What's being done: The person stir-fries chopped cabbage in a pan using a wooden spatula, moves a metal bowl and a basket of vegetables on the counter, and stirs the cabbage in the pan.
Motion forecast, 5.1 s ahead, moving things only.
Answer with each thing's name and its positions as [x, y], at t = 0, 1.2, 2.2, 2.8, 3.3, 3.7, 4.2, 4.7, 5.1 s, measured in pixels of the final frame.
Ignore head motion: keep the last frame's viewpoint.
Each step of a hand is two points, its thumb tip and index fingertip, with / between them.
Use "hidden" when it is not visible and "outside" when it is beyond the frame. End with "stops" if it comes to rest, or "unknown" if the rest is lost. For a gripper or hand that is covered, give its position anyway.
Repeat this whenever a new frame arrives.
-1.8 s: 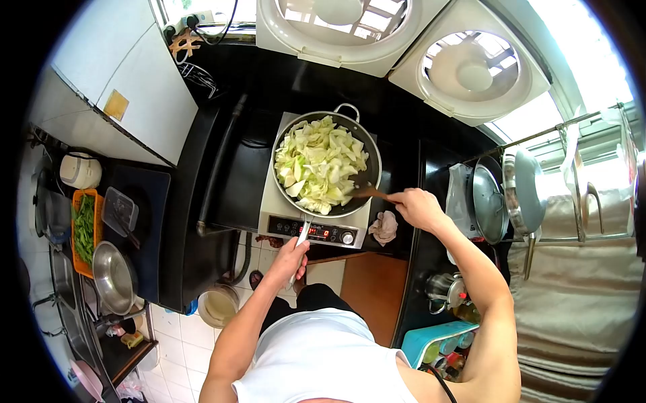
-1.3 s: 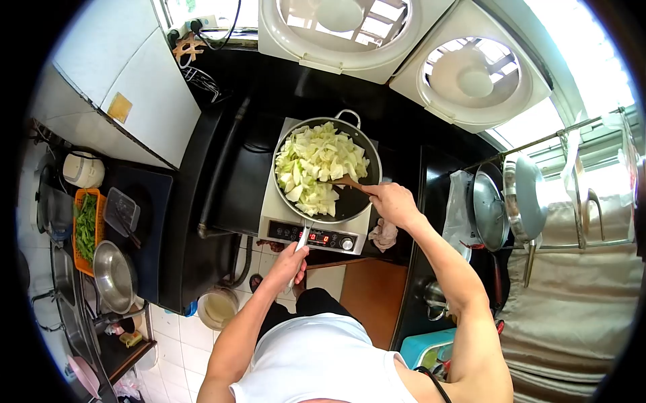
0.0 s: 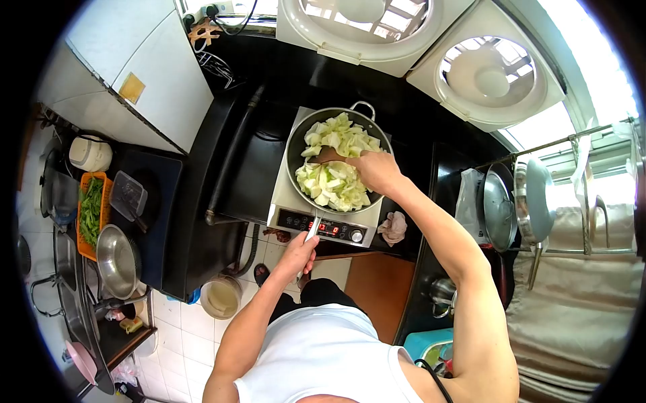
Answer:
wooden spatula: [337, 157] [362, 200] [364, 133] [398, 169] [378, 169] [384, 199] [371, 168] [347, 152] [335, 161]
right hand: [365, 168]/[350, 161] [379, 214]/[371, 204] [379, 150]/[374, 141] [422, 181]/[413, 176] [398, 183]/[387, 175] [403, 212]/[393, 205] [392, 181]/[383, 172] [369, 167]/[361, 159] [357, 170]/[346, 166]

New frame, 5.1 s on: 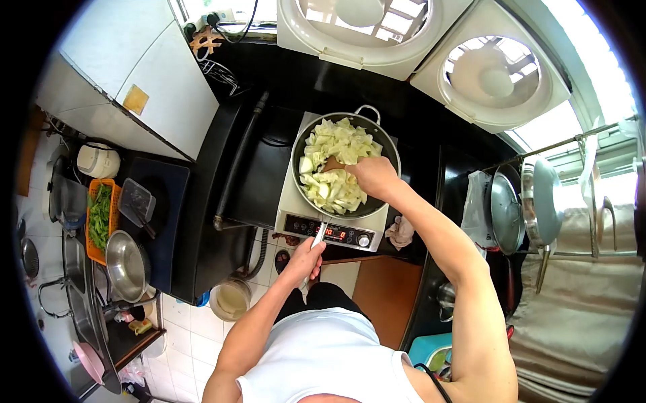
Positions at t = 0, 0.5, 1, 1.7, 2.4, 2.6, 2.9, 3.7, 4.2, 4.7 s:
wooden spatula: [339, 166] [349, 215] [367, 189] [365, 173] [358, 144] [359, 157] [393, 178] [376, 211] [374, 175] [363, 139]
right hand: [362, 175]/[351, 171] [375, 225]/[366, 217] [388, 206]/[380, 196] [380, 193]/[377, 182] [371, 160]/[367, 153] [373, 173]/[369, 166] [415, 191]/[406, 185] [395, 224]/[386, 217] [391, 193]/[386, 182] [378, 155]/[373, 145]

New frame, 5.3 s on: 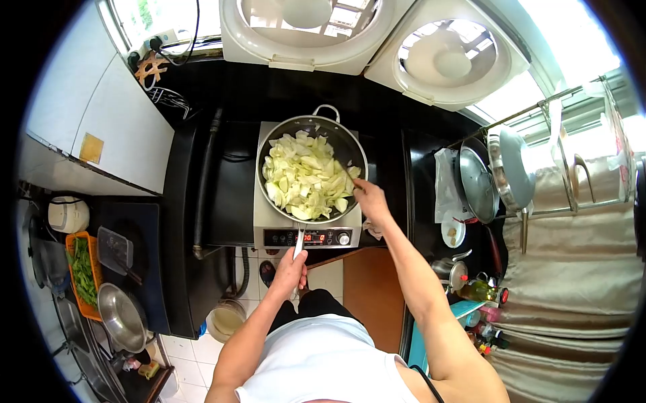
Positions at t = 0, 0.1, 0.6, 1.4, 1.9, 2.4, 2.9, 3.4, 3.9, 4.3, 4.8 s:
wooden spatula: [348, 174] [346, 179] [361, 189] [341, 193] [353, 205] [334, 188] [336, 180] [312, 158] [306, 163] [317, 155] [345, 149]
right hand: [357, 188]/[357, 178] [354, 193]/[354, 183] [380, 198]/[369, 194] [358, 201]/[349, 195] [379, 214]/[369, 208] [352, 204]/[347, 194] [360, 198]/[355, 187] [338, 176]/[330, 166] [329, 171]/[321, 163] [335, 166]/[328, 159] [357, 163]/[354, 152]

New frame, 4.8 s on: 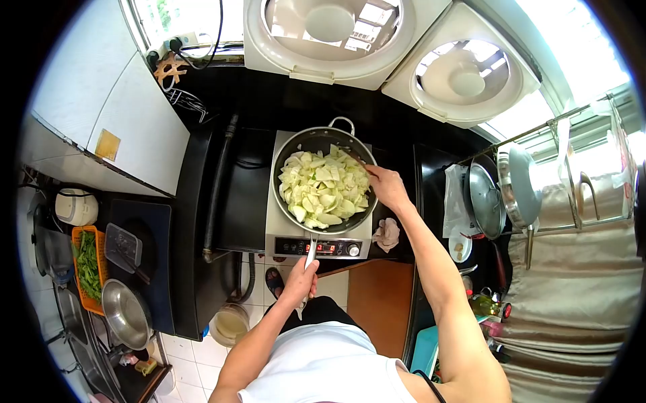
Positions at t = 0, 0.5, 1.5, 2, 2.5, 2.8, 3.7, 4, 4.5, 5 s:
wooden spatula: [360, 162] [372, 185] [316, 183] [347, 207] [346, 196] [350, 186] [383, 207] [354, 195] [337, 179] [334, 190]
right hand: [372, 176]/[369, 166] [394, 199]/[386, 190] [344, 196]/[332, 189] [379, 219]/[368, 210] [365, 215]/[359, 203] [371, 207]/[363, 196] [404, 214]/[393, 207] [375, 204]/[366, 198] [363, 192]/[353, 184] [360, 199]/[350, 195]

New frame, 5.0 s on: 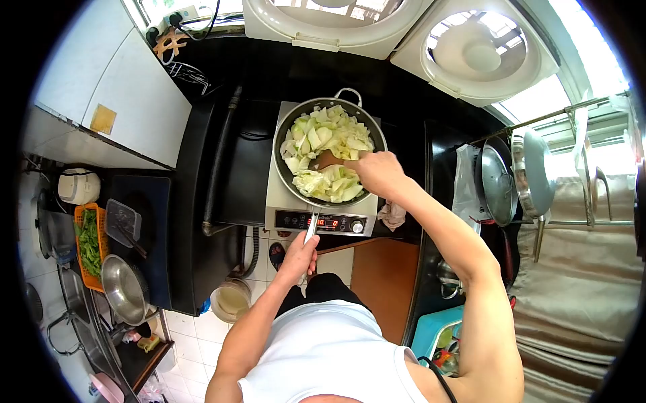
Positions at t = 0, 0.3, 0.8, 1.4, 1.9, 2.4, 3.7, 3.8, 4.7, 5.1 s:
wooden spatula: [336, 161] [346, 197] [353, 165] [357, 144] [386, 183] [381, 175] [333, 126] [326, 128] [344, 166] [363, 200]
right hand: [363, 171]/[353, 167] [379, 212]/[370, 204] [373, 185]/[369, 175] [367, 159]/[364, 151] [408, 195]/[397, 189] [402, 187]/[393, 180] [354, 140]/[346, 131] [348, 138]/[338, 132] [364, 186]/[360, 175] [383, 211]/[373, 203]

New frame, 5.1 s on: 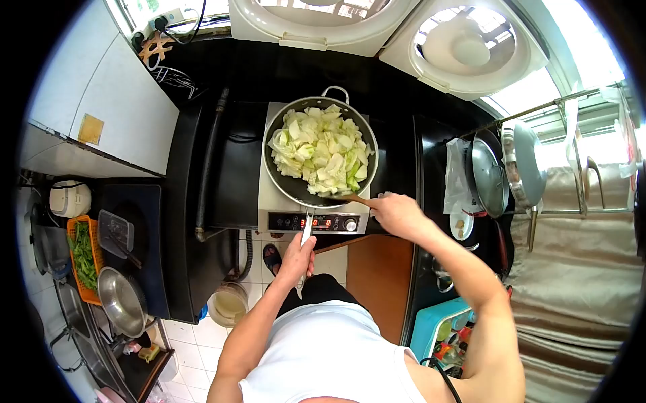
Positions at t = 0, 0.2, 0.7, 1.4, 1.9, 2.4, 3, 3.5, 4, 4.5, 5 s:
wooden spatula: [356, 198] [343, 170] [351, 153] [369, 151] [356, 160] [366, 182] [352, 156] [323, 123] [336, 121] [312, 143] [314, 160]
chopped cabbage: [320, 149] [319, 144] [317, 143] [316, 155] [310, 151] [311, 151] [309, 148] [307, 153] [312, 158] [311, 158] [318, 155]
right hand: [377, 208]/[366, 201] [365, 183]/[355, 175] [376, 173]/[370, 162] [390, 164]/[383, 157] [379, 169]/[364, 162] [391, 193]/[379, 187] [378, 169]/[368, 159] [345, 137]/[336, 129] [350, 137]/[344, 128] [330, 151]/[324, 142] [340, 175]/[327, 166]

